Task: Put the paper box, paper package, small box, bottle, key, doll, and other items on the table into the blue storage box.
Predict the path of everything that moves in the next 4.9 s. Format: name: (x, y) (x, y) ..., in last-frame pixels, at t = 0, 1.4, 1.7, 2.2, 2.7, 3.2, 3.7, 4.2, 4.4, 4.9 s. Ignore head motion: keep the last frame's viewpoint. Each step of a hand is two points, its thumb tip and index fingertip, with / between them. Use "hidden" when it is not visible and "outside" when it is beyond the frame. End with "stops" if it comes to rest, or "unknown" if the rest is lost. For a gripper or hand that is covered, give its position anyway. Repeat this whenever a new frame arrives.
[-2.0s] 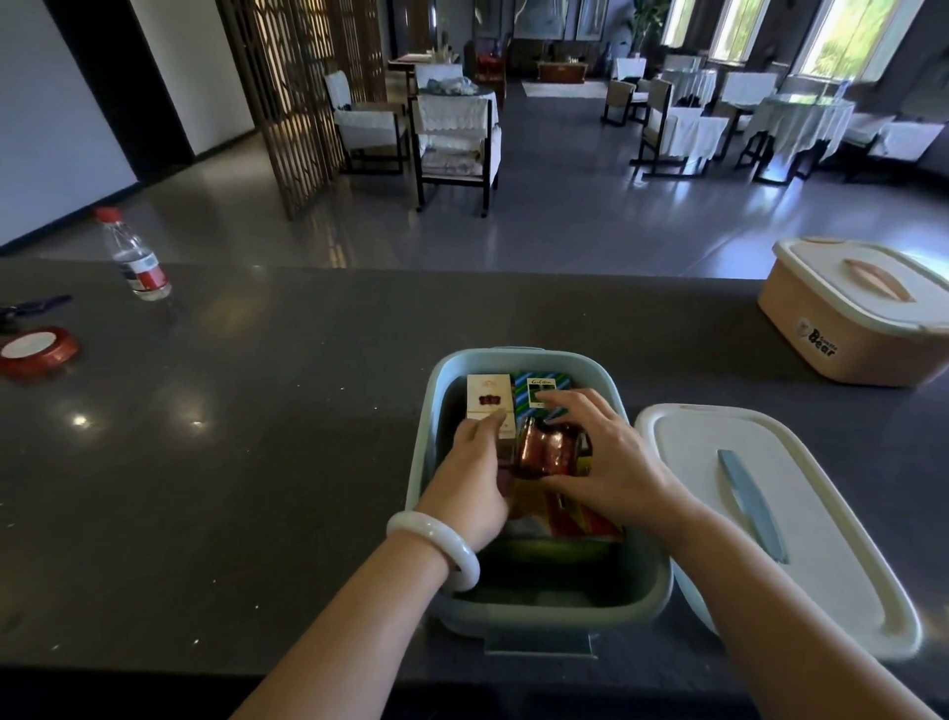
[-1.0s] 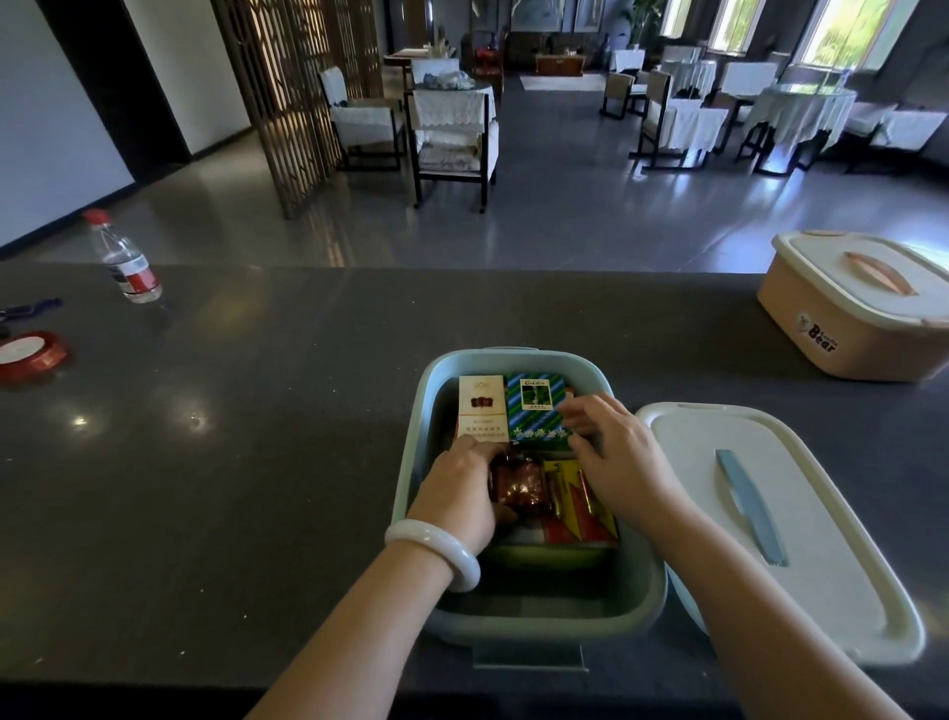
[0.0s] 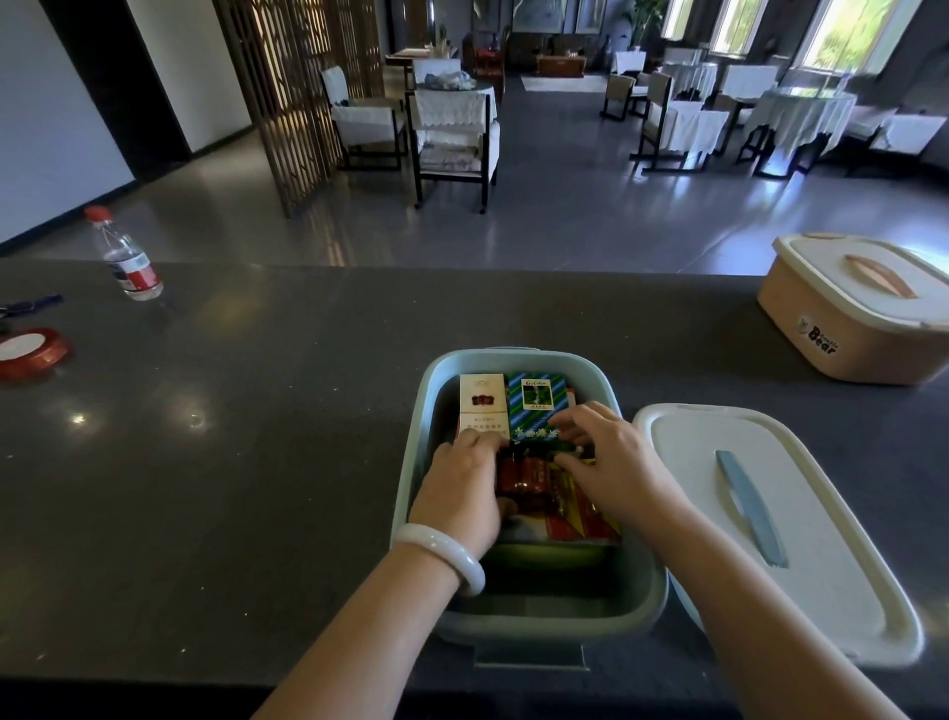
red ribbon roll: (24, 352) (24, 352) (24, 352) (11, 352) (57, 380) (143, 379) (319, 376) (481, 402) (506, 421) (461, 484)
left hand: (503, 485)/(512, 429) outside outside (20, 439)/outside (16, 440)/outside (59, 376)/(68, 382) (262, 370)/(281, 366) (417, 391)/(421, 391) (427, 415)/(436, 434) (421, 418)/(419, 416)
right hand: (556, 456)/(546, 423) (91, 401)/(84, 387) (4, 410)/(7, 379) outside (25, 403)/(49, 343) (100, 412)/(128, 339) (300, 367)/(338, 321) (479, 398)/(495, 379) (505, 409)/(525, 393) (438, 461)/(469, 438)

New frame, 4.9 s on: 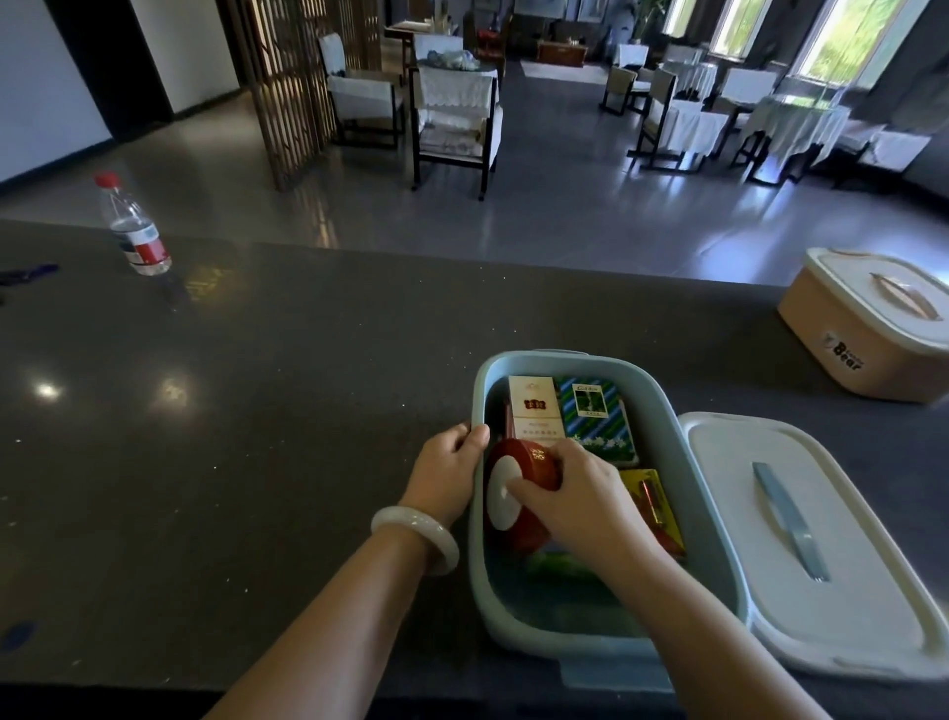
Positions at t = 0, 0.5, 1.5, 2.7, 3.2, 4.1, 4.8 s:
red ribbon roll: (517, 490) (509, 483) (498, 496) hidden hidden hidden hidden
left hand: (481, 422)/(471, 418) (486, 418)/(467, 414) (485, 423)/(493, 434) (183, 433)/(164, 406) outside outside outside
right hand: (506, 469)/(531, 445) (487, 491)/(508, 460) (491, 524)/(491, 434) (247, 429)/(240, 392) outside outside outside

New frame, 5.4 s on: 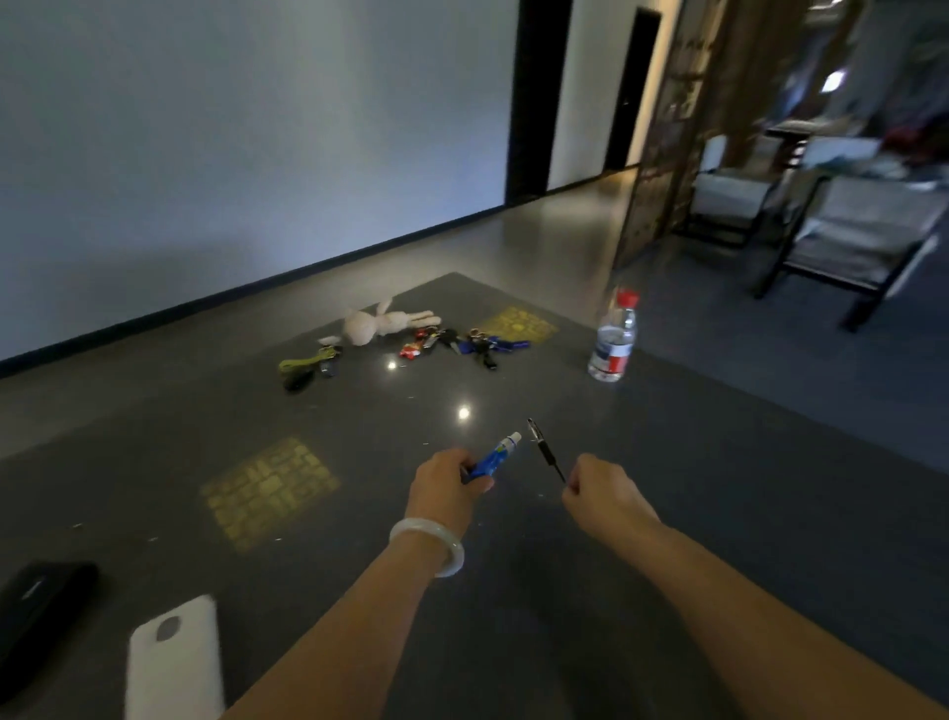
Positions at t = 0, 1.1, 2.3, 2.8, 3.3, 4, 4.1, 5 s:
blue ointment tube: (492, 459) outside outside outside outside outside outside outside
black pen: (546, 450) outside outside outside outside outside stops
left hand: (489, 479)/(482, 477) outside outside outside outside outside outside outside
right hand: (573, 481)/(576, 484) outside outside outside outside outside outside outside

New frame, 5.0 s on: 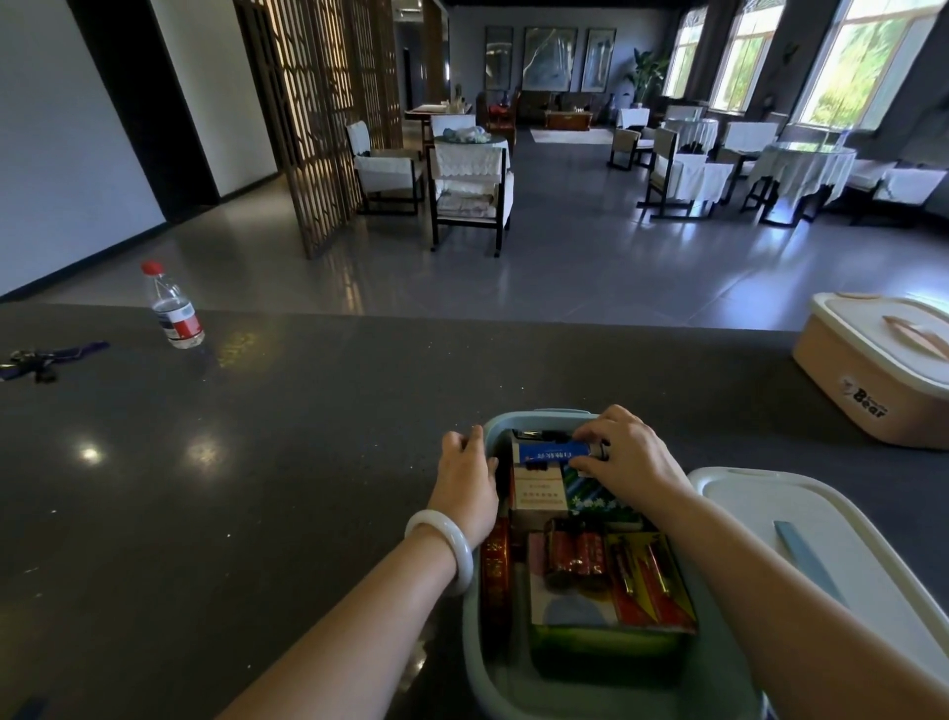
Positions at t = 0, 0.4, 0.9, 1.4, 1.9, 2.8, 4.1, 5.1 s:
small water bottle with red cap: (175, 309) (175, 309) (175, 309) (175, 309) (175, 309) (197, 346) (582, 506) (592, 664)
left hand: (495, 452)/(483, 417) (431, 453)/(421, 438) (128, 498)/(103, 483) (113, 434)/(87, 419) (132, 416)/(103, 394) (131, 414)/(114, 401) (537, 451)/(534, 439) (562, 677)/(551, 640)
right hand: (571, 458)/(572, 436) (461, 416)/(462, 398) (210, 453)/(220, 428) (147, 417)/(179, 386) (148, 345)/(201, 313) (179, 363)/(202, 350) (586, 553)/(580, 491) (601, 702)/(576, 610)

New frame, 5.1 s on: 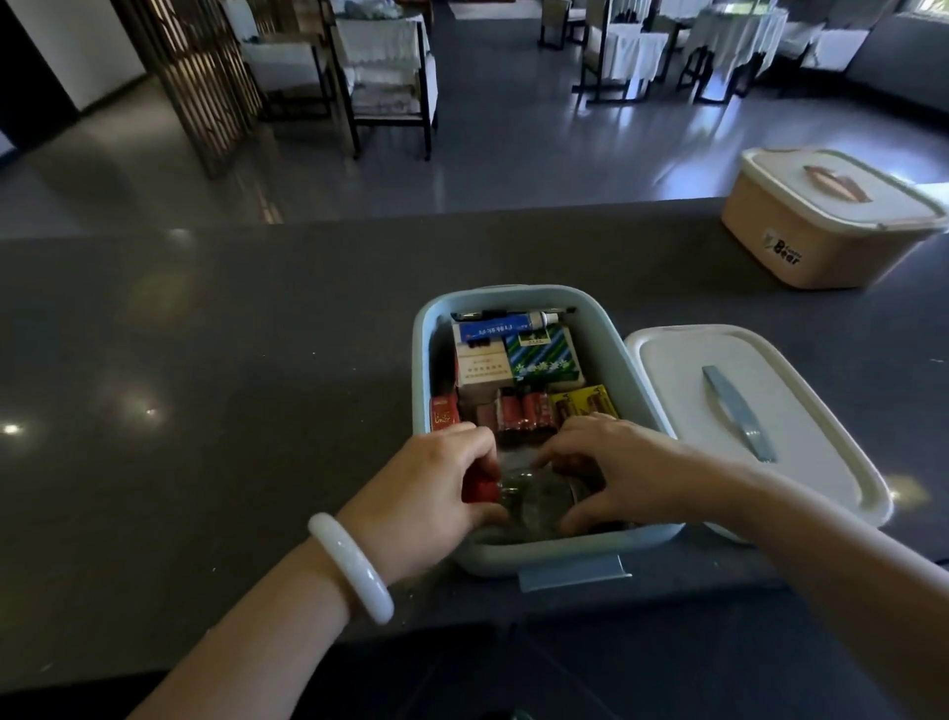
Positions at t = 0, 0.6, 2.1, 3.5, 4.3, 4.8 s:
left hand: (513, 512)/(499, 482) (498, 505)/(496, 477) (53, 464)/(40, 418) outside outside outside
right hand: (550, 527)/(524, 460) (535, 521)/(515, 465) (142, 419)/(115, 391) outside outside outside

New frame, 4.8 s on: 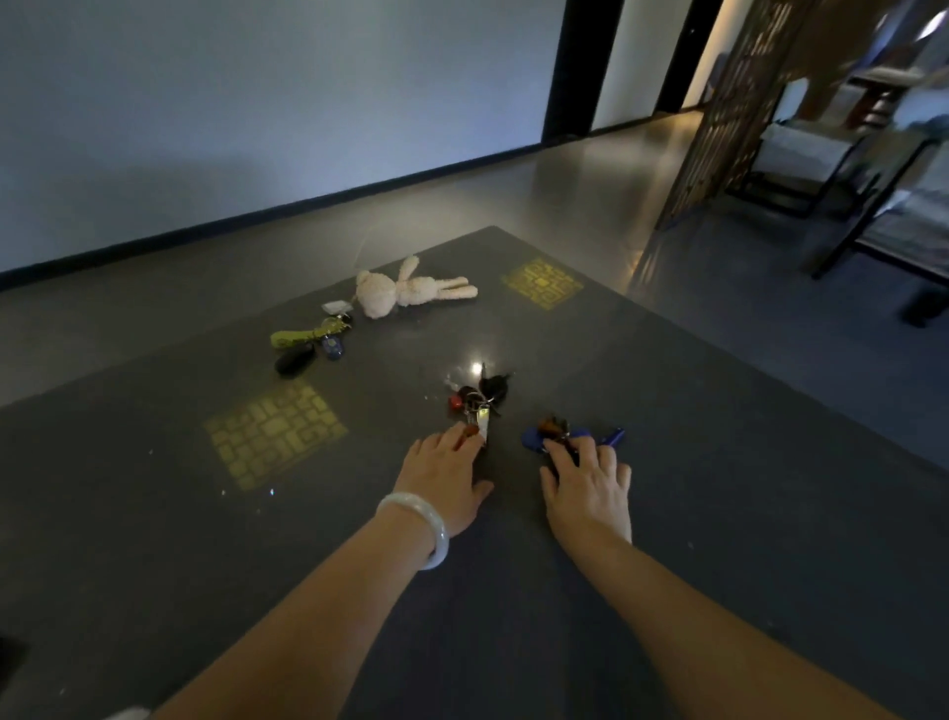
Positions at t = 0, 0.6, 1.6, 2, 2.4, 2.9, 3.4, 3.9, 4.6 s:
key bunch with blue fob and strap: (564, 438) outside hidden hidden hidden hidden hidden hidden hidden
key bunch with red charm: (477, 399) (508, 544) hidden hidden hidden hidden hidden hidden hidden
left hand: (492, 476)/(481, 426) (528, 651)/(524, 562) unknown
right hand: (544, 467)/(551, 442) (660, 693)/(645, 633) unknown

